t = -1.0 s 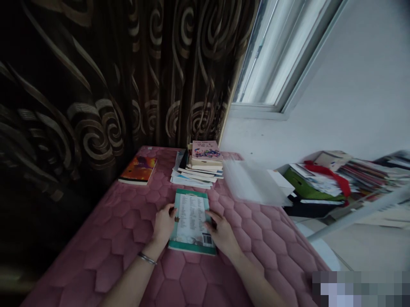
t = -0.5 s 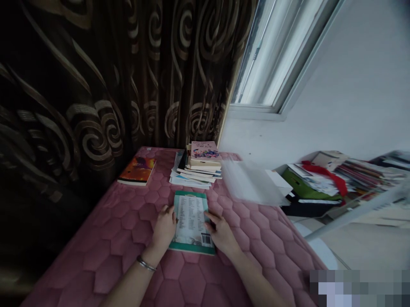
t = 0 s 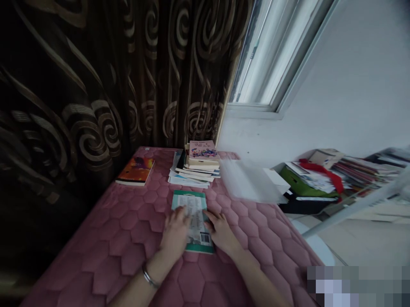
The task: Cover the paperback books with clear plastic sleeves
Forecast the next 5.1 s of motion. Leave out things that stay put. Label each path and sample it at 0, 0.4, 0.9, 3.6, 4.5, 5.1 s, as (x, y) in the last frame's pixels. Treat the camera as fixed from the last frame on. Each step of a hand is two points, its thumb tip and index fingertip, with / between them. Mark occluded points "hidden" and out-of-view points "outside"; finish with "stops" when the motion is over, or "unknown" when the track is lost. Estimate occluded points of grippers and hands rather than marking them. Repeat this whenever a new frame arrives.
green paperback in clear plastic sleeve: (190, 220) (190, 220) (190, 220) (194, 212) stops
left hand: (184, 226)/(190, 220) (209, 252)/(214, 247) (214, 260)/(216, 249) (175, 202)/(174, 196) (192, 218)/(190, 202) (179, 216)/(181, 201)
right hand: (208, 222)/(202, 211) (209, 224)/(202, 211) (203, 203)/(198, 195) (209, 203)/(206, 206) (204, 215)/(199, 205) (183, 216)/(181, 202)

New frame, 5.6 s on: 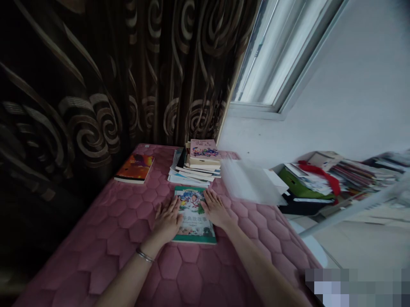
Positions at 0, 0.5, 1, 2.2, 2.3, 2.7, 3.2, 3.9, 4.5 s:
left hand: (179, 215)/(181, 200) (214, 254)/(213, 229) (214, 260)/(214, 232) (182, 220)/(186, 213) (173, 212)/(175, 205) (175, 205)/(174, 200) (173, 204)/(174, 193) (175, 236)/(180, 224) (171, 233)/(177, 223)
right hand: (202, 203)/(204, 192) (205, 216)/(204, 202) (204, 199)/(202, 190) (200, 194)/(199, 189) (208, 200)/(207, 199) (209, 212)/(204, 209) (208, 209)/(203, 203) (209, 222)/(204, 216) (212, 225)/(205, 217)

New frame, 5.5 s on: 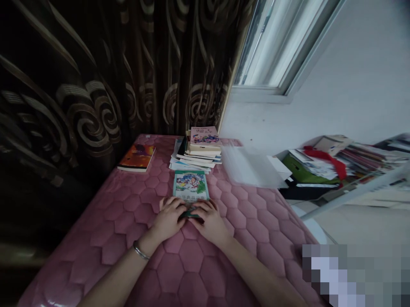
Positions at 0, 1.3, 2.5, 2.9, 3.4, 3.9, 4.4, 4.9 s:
left hand: (183, 216)/(188, 212) (172, 215)/(179, 205) (172, 216)/(175, 211) (172, 216)/(175, 210) (172, 216)/(175, 210) (160, 198)/(163, 198) (173, 184)/(173, 180) (178, 202)/(173, 187)
right hand: (191, 218)/(189, 215) (210, 217)/(206, 217) (210, 217)/(204, 210) (208, 213)/(204, 209) (195, 176)/(195, 171) (213, 192)/(216, 195) (219, 192)/(227, 201) (217, 191)/(225, 199)

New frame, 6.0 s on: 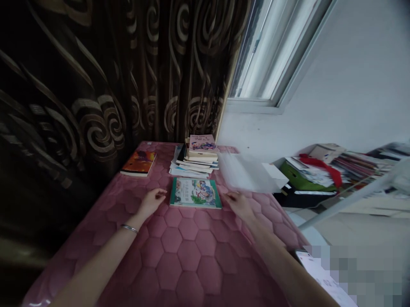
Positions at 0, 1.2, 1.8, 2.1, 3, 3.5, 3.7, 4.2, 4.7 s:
green paperback in clear plastic sleeve: (195, 193) (195, 192) (195, 192) (195, 192) (196, 192) (192, 201) (190, 203) (192, 201) (193, 199)
left hand: (167, 198)/(168, 194) (173, 205)/(177, 202) (188, 208)/(180, 194) (182, 206)/(179, 197) (176, 206)/(176, 200) (167, 194)/(169, 191) (174, 185)/(176, 183) (179, 194)/(180, 186) (176, 204)/(178, 198)
right hand: (224, 194)/(223, 201) (220, 208)/(217, 206) (197, 209)/(200, 203) (202, 206)/(202, 203) (215, 195)/(210, 192) (207, 197)/(212, 200) (203, 214)/(210, 218) (205, 197)/(204, 198) (208, 208)/(209, 209)

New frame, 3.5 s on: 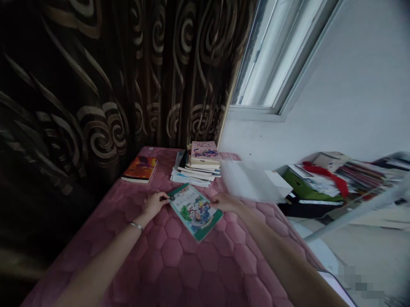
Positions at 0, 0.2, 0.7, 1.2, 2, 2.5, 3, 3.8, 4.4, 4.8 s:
left hand: (168, 201)/(171, 199) (175, 193)/(178, 190) (181, 202)/(182, 193) (177, 213)/(179, 206) (179, 220)/(184, 213) (173, 222)/(180, 222) (191, 238)/(191, 232) (170, 231)/(179, 220) (183, 232)/(187, 228) (181, 233)/(184, 228)
right hand: (209, 206)/(214, 209) (205, 224)/(212, 229) (207, 206)/(206, 207) (210, 218)/(212, 219) (214, 220)/(203, 208) (216, 225)/(207, 220) (195, 234)/(199, 226) (217, 234)/(208, 227) (208, 233)/(203, 226) (216, 232)/(205, 225)

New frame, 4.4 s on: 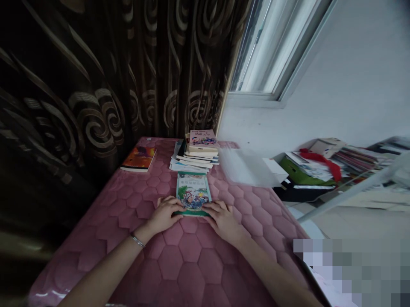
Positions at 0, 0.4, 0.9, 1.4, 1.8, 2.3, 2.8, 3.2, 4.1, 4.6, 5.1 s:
left hand: (182, 215)/(186, 212) (180, 216)/(183, 212) (190, 212)/(191, 213) (169, 195)/(178, 196) (169, 184)/(178, 184) (174, 195)/(175, 186) (189, 205)/(192, 201) (183, 202)/(187, 200) (189, 204)/(191, 202) (172, 200)/(173, 200) (176, 203)/(176, 200)
right hand: (206, 215)/(201, 210) (214, 214)/(203, 209) (197, 179)/(197, 176) (211, 188)/(217, 192) (213, 193)/(219, 199) (213, 193)/(219, 200) (203, 199)/(204, 199) (202, 202)/(202, 202) (193, 202)/(195, 201) (217, 203)/(217, 202) (199, 181)/(198, 175)

